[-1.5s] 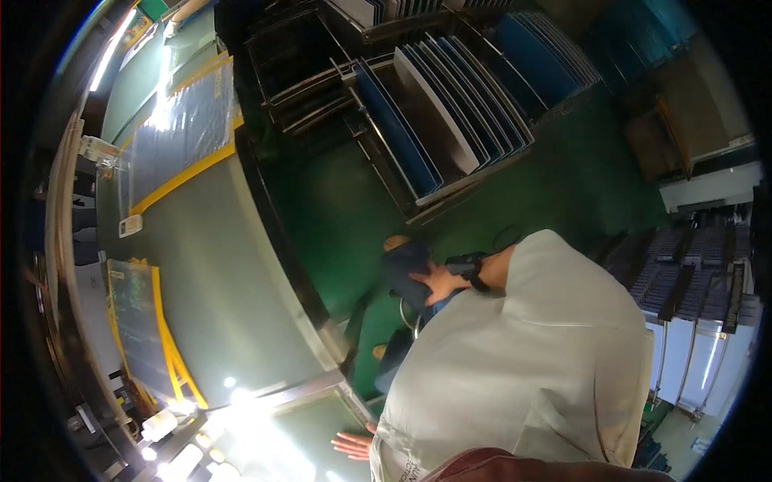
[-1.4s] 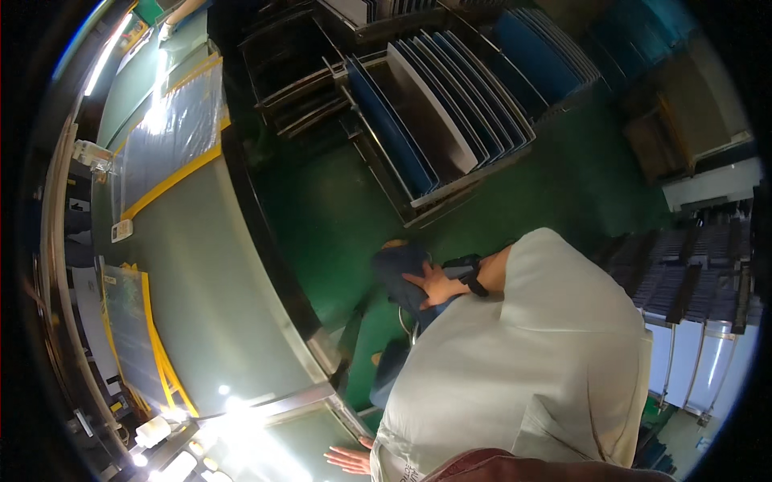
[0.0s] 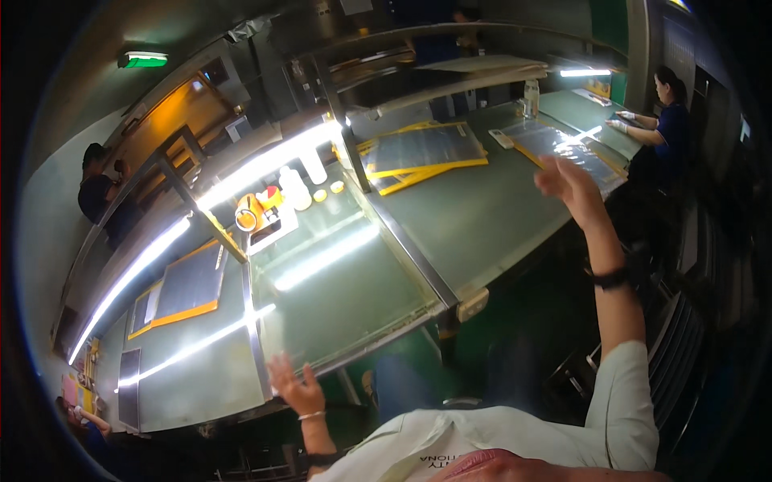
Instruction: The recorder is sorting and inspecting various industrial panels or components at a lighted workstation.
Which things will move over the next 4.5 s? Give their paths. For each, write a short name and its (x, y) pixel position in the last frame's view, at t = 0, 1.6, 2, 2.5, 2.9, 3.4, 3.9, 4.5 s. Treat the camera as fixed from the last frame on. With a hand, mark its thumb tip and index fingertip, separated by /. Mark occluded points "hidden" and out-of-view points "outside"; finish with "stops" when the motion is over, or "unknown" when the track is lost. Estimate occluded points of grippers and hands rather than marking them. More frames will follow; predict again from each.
black grid-patterned film: hidden (478, 238) (479, 245) (486, 263) (472, 275) (482, 276) (490, 232) (489, 226)
blue panel: hidden (478, 238) (479, 245) (486, 263) (472, 275) (482, 276) (490, 232) (489, 226)
left hand: (308, 366)/(285, 353) (301, 354)/(285, 345) (402, 343)/(407, 345) (438, 334)/(442, 345) (427, 357)/(425, 371) (433, 351)/(433, 361) (472, 298)/(473, 305) (445, 355)/(451, 356)
right hand: (558, 164)/(540, 166) (545, 253)/(541, 256) (561, 259)/(559, 270) (557, 288)/(555, 283) (551, 307)/(548, 299) (530, 328)/(520, 331) (687, 327)/(685, 331) (674, 336)/(676, 338)

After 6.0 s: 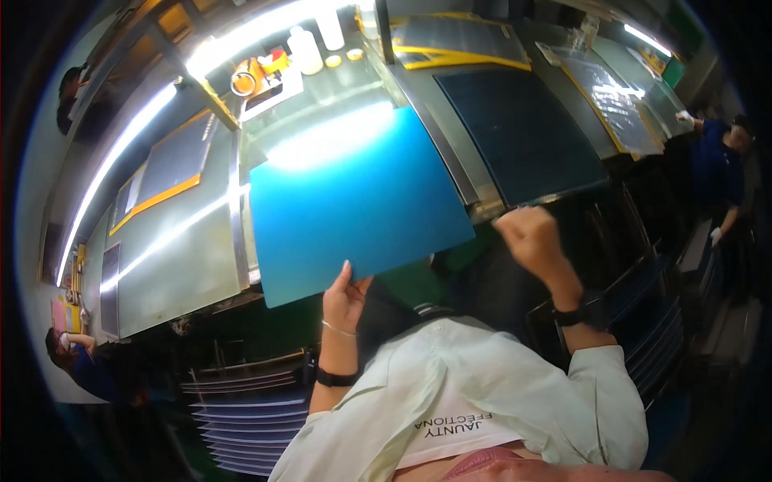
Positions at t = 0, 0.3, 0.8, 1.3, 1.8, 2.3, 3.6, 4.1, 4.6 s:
black grid-patterned film: (521, 130) (521, 130) (521, 130) (521, 130) (521, 130) (521, 130) (521, 130) (525, 131) (541, 131)
blue panel with pale back: (356, 205) (351, 201) (342, 202) (344, 145) (387, 179) (371, 184) stops
left hand: (345, 262)/(350, 255) (338, 262)/(344, 254) (320, 282)/(324, 267) (213, 213)/(202, 203) (348, 241)/(326, 220) (329, 244)/(307, 226) (472, 155)/(470, 139) stops
right hand: (502, 222)/(505, 225) (543, 212)/(545, 218) (473, 120)/(473, 89) (443, 123)/(433, 124) (394, 266)/(386, 266) (494, 215)/(507, 190) (469, 189)/(475, 189) (474, 189)/(480, 193) (531, 127)/(542, 131)

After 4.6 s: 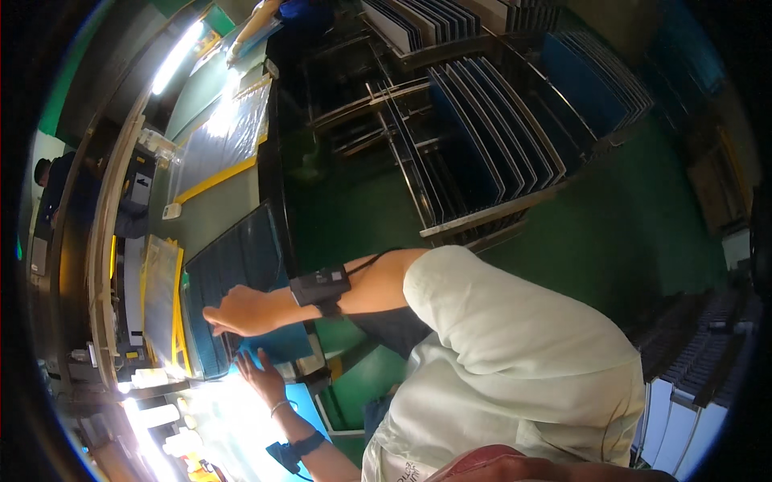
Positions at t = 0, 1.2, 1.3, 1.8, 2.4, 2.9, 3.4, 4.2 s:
black grid-patterned film: (232, 281) (169, 376) (208, 391) (299, 451) (319, 452) (333, 454) (301, 468) (303, 463)
left hand: (255, 353)/(244, 352) (217, 397)/(206, 379) (233, 451)/(219, 427) outside/(308, 471) outside outside outside outside
right hand: (219, 338)/(221, 320) (253, 360)/(257, 369) (264, 376)/(270, 387) (322, 407)/(324, 415) (364, 394)/(364, 391) (373, 392)/(374, 390) (331, 398)/(327, 393) (333, 397)/(335, 392)

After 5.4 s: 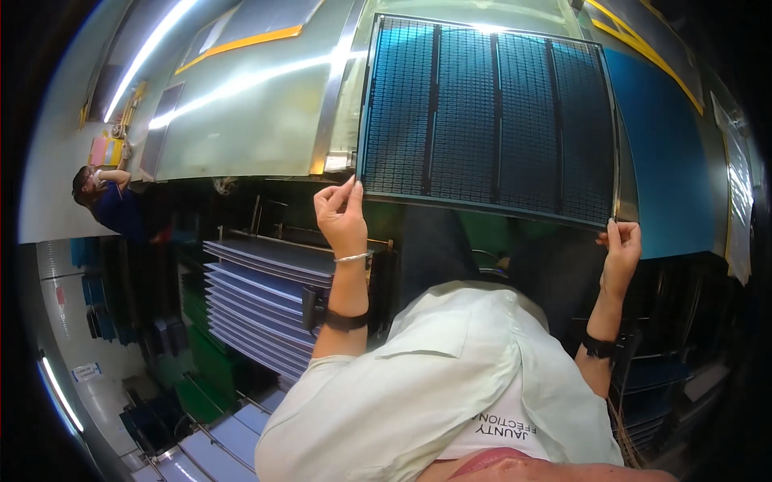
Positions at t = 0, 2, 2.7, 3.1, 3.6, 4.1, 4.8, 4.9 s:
black grid-patterned film: (495, 120) (478, 122) (493, 119) (491, 114) (491, 114) (500, 119) (616, 67) (655, 15)
blue panel with pale back: (489, 114) (489, 114) (489, 114) (489, 114) (489, 114) (502, 120) (621, 68) (658, 16)
left hand: (359, 185)/(352, 177) (358, 185)/(359, 201) (381, 127)/(364, 97) (405, 47)/(382, 31) (408, 41)/(373, 29) (346, 169)/(314, 158) (312, 111)/(359, 85) (409, 89)/(422, 64)
right hand: (614, 221)/(613, 228) (595, 185)/(589, 157) (597, 77)/(592, 61) (579, 70)/(586, 58) (584, 220)/(606, 185) (603, 217)/(594, 218) (675, 278)/(681, 235) (721, 246)/(730, 209)

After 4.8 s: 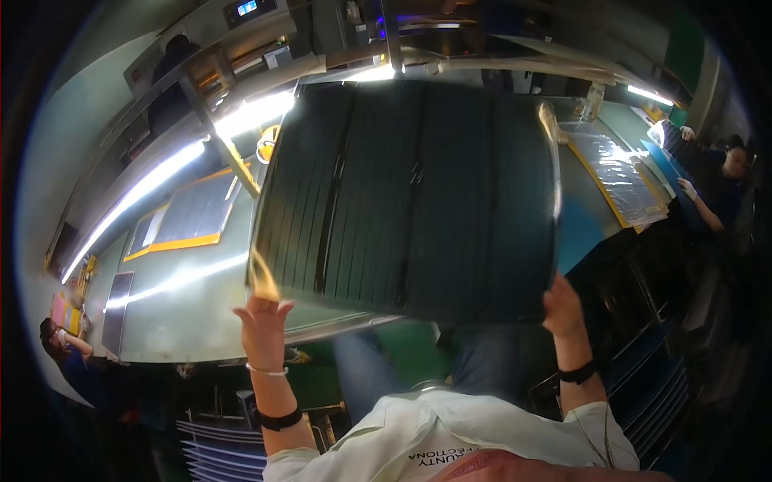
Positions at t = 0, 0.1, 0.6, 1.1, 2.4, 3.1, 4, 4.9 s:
black grid-patterned film: (410, 199) (435, 125) hidden hidden hidden hidden hidden hidden
blue panel: (579, 235) (579, 235) (579, 235) (522, 217) (541, 281) (677, 397) (662, 390) (662, 369)
blue panel with pale back: (410, 199) (435, 126) hidden hidden hidden hidden hidden hidden
left hand: (239, 306)/(263, 285) (291, 280)/(298, 259) (370, 300)/(353, 279) (359, 301)/(345, 281) unknown
right hand: (549, 294)/(536, 263) (570, 237)/(561, 206) outside (578, 208)/(597, 212) (567, 316)/(560, 310) (684, 412)/(683, 412) (668, 397)/(665, 399) (675, 365)/(670, 372)

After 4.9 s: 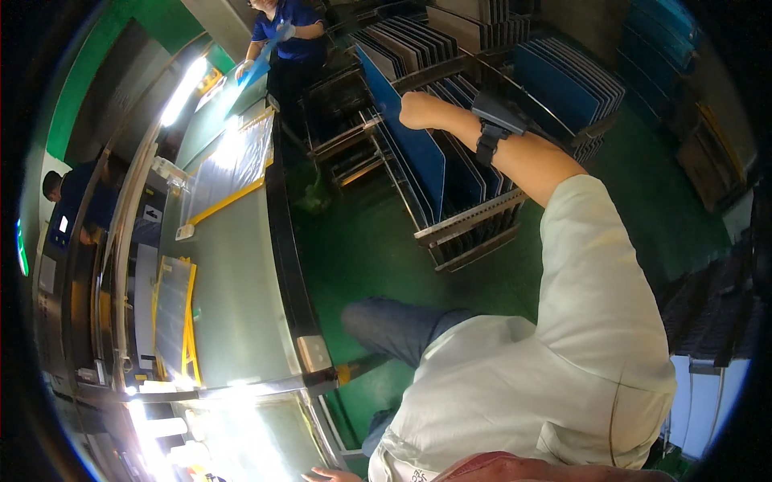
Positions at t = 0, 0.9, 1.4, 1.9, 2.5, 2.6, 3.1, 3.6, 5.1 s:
blue panel: (408, 135) (399, 167) (399, 167) (399, 167) hidden hidden hidden hidden hidden
blue panel: hidden (439, 149) (446, 133) (311, 102) (241, 379) (252, 393) (303, 435) (313, 439) (287, 450)
dark panel with grid film: hidden hidden hidden hidden hidden hidden hidden (108, 320) (257, 303)
left hand: (319, 469)/(307, 477) (325, 474)/(315, 477) (324, 469)/(313, 474) (315, 471)/(301, 479) (349, 469)/(346, 462) (352, 463)/(346, 455) outside outside (318, 427)/(290, 437)
right hand: (405, 116)/(415, 120) (444, 144)/(448, 136) (447, 106)/(452, 105) (395, 37)/(386, 39) (293, 358)/(286, 355) (300, 373)/(296, 372) (174, 326)/(187, 338) (111, 325)/(110, 322) (260, 268)/(246, 251)

